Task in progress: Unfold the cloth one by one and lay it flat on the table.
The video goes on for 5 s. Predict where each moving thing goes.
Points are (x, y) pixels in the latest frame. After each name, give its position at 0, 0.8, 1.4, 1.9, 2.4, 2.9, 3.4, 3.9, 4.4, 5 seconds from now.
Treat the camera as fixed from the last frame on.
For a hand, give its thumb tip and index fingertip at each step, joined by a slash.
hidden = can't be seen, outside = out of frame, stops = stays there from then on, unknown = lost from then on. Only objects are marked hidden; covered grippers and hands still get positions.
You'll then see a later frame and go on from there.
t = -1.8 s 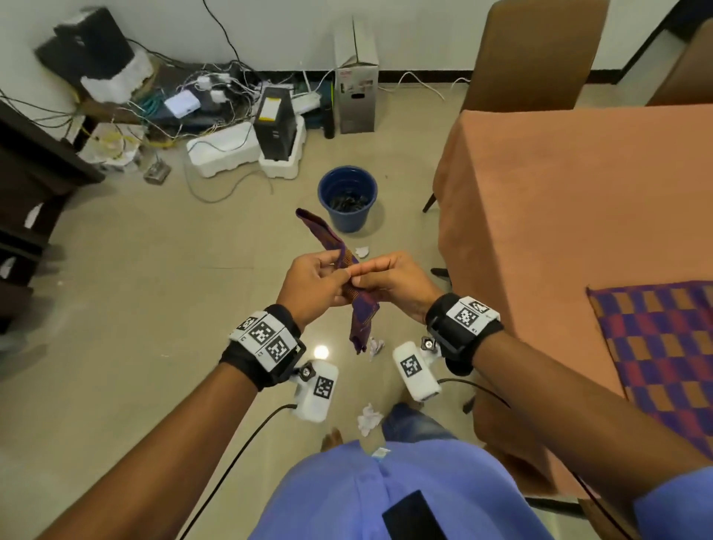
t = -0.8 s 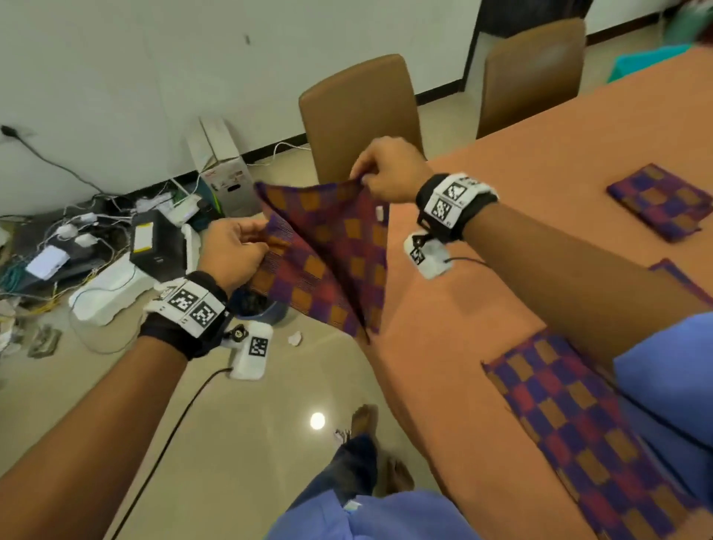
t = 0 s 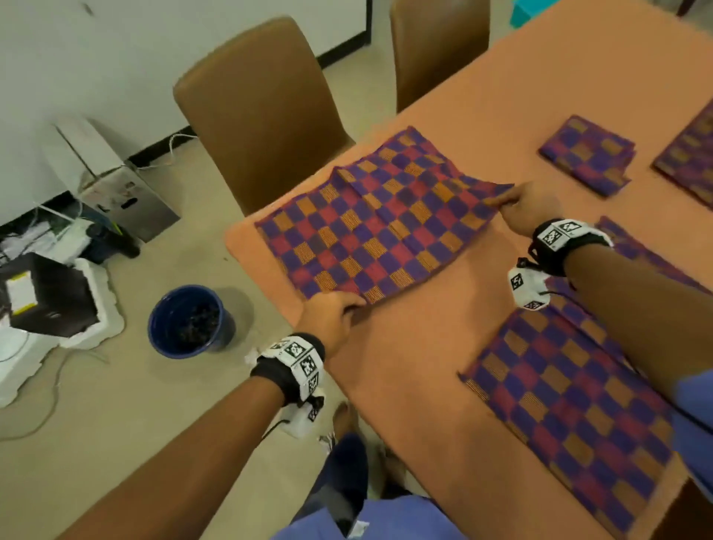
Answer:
purple checkered cloth: (377, 220) (388, 235) (394, 235) (388, 229) (391, 240) stops
purple checkered cloth: (588, 154) (588, 154) (588, 154) (588, 154) (587, 147) (572, 132) (444, 213) (345, 435) outside outside
left hand: (348, 311)/(364, 305) (292, 234)/(284, 220) (317, 233)/(323, 210) (432, 275)/(432, 218) (429, 277)/(432, 218) (429, 277)/(432, 218) (467, 220)/(452, 209) (329, 426)/(342, 403) outside outside
right hand: (506, 208)/(490, 204) (377, 226)/(370, 204) (413, 213)/(415, 187) (504, 185)/(514, 167) (593, 177)/(595, 180) (596, 160)/(597, 156) (503, 239)/(481, 218) (395, 418)/(404, 379) outside outside

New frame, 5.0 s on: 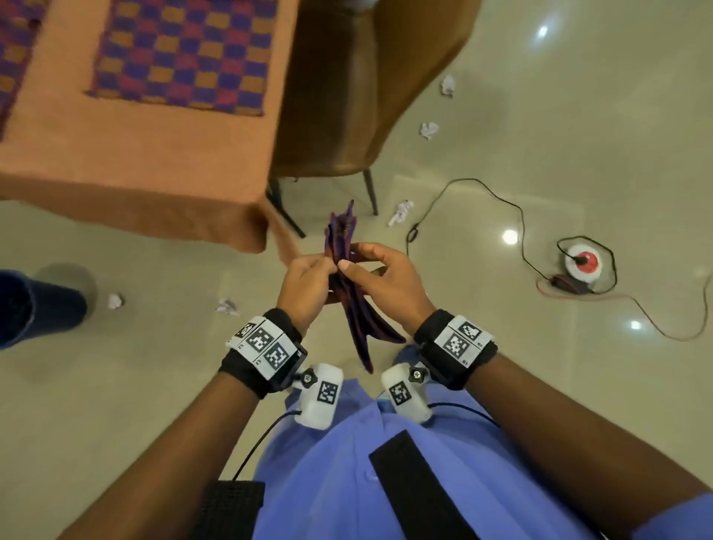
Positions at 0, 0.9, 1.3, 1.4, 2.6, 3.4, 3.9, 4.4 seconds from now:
purple checkered cloth: (351, 284) outside outside outside outside outside outside outside
left hand: (334, 268)/(358, 268) outside outside outside outside outside outside outside
right hand: (341, 262)/(342, 252) outside outside outside outside outside outside outside

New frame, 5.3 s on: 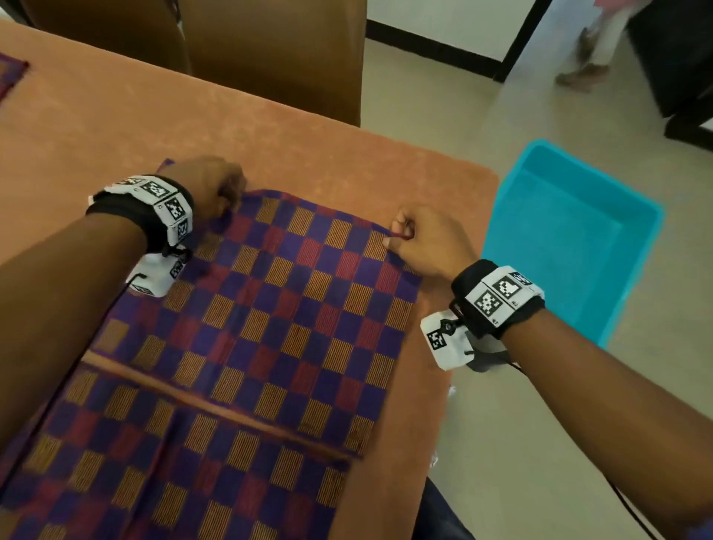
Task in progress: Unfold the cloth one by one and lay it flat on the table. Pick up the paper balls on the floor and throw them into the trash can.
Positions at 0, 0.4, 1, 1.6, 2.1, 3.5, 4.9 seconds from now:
purple checkered cloth: (262, 312) (295, 251) (295, 240) (293, 241) (293, 241) hidden hidden
crumpled paper ball: (444, 394) (444, 394) (444, 394) (444, 394) (444, 394) (436, 398) outside
left hand: (219, 204)/(234, 194) (234, 150)/(237, 115) (277, 235)/(267, 193) (305, 388)/(304, 352) outside (450, 514)/(450, 509) outside
right hand: (387, 240)/(396, 238) (415, 182)/(413, 176) (434, 199)/(433, 176) (364, 327)/(363, 304) (417, 507)/(407, 467) (436, 414)/(433, 391) outside

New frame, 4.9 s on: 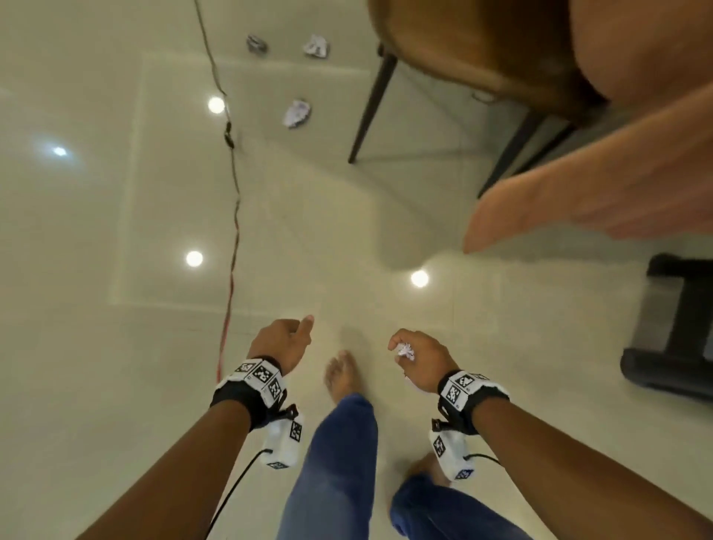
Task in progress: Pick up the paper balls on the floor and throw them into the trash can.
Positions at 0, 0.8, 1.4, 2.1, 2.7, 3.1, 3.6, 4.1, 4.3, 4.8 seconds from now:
crumpled paper ball: (404, 352) (228, 13) (287, 35) hidden hidden hidden hidden hidden hidden hidden
crumpled paper ball: hidden (116, 25) outside hidden hidden hidden hidden hidden hidden hidden
crumpled paper ball: (296, 114) (296, 114) (296, 114) (318, 48) (274, 4) outside outside outside outside outside
crumpled paper ball: (316, 47) (316, 47) (316, 47) (318, 45) outside outside outside outside outside outside
small crumpled paper ball: (256, 45) (256, 45) (256, 45) (264, 48) outside outside outside outside outside outside
left hand: (312, 316)/(310, 345) (134, 23)/(149, 39) outside (262, 44)/(265, 46) outside outside outside outside outside outside
right hand: (398, 359)/(390, 353) (216, 22)/(232, 30) (272, 33)/(286, 38) (306, 45)/(321, 32) outside outside outside outside outside outside

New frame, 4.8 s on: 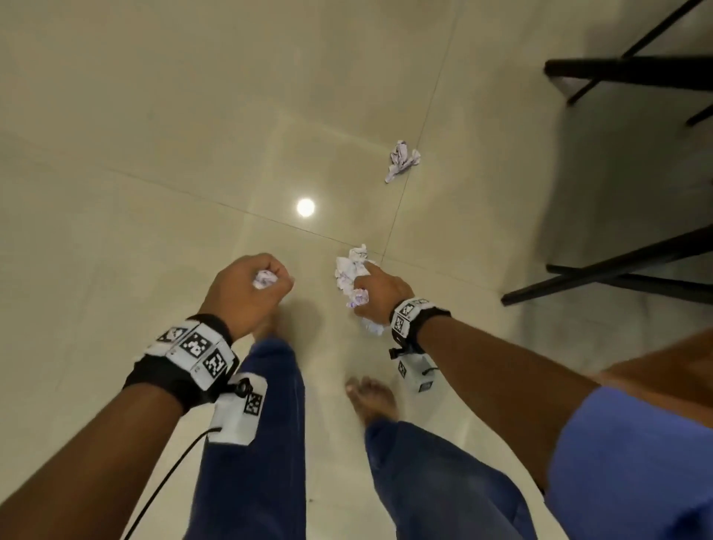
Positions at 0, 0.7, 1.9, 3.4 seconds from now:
small crumpled paper ball: (265, 279) (363, 171) outside hidden
crumpled paper ball: (352, 267) (446, 203) (407, 24) hidden
crumpled paper ball: (401, 160) (401, 160) outside hidden
left hand: (291, 283)/(289, 286) (378, 175)/(377, 160) outside outside
right hand: (356, 309)/(353, 292) (451, 185)/(459, 162) outside outside

